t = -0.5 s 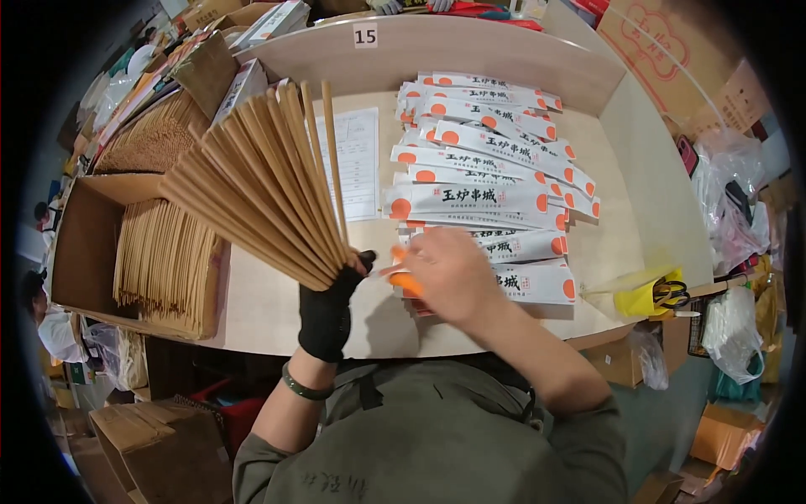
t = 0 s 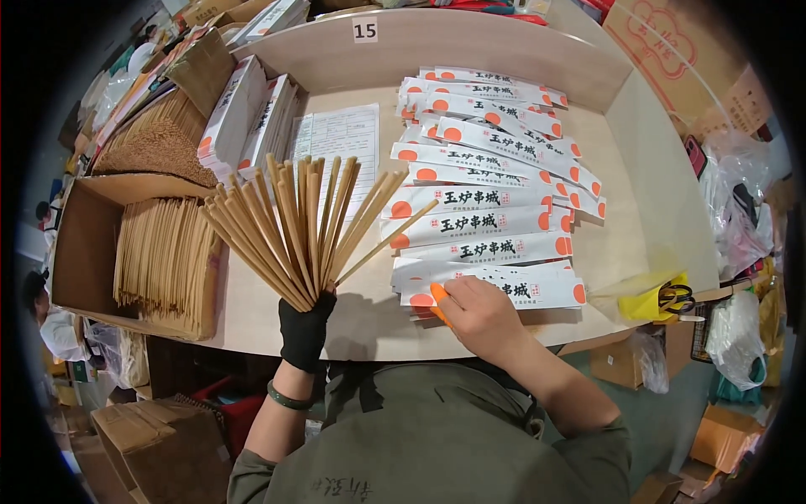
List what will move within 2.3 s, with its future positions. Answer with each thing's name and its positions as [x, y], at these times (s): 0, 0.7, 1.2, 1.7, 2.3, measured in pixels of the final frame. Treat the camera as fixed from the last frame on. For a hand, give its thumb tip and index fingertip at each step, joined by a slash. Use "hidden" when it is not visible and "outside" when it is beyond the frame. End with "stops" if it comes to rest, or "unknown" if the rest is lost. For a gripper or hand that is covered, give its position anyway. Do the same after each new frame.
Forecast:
bundle of wooden chopsticks: [300, 229] [298, 245] [307, 228] [276, 195] [276, 244]
white printed chopstick sleeve: [501, 291] [493, 274] [500, 263] [488, 235] [488, 235]
white printed chopstick sleeve: hidden hidden [553, 292] [496, 285] [508, 271]
left hand: [330, 287]/[325, 279] [308, 310]/[302, 311] [301, 293]/[296, 293] [332, 270]/[331, 264] [308, 307]/[301, 303]
right hand: [445, 308]/[447, 302] [459, 284]/[469, 277] [451, 286]/[460, 274] [443, 309]/[435, 291] [455, 274]/[468, 273]

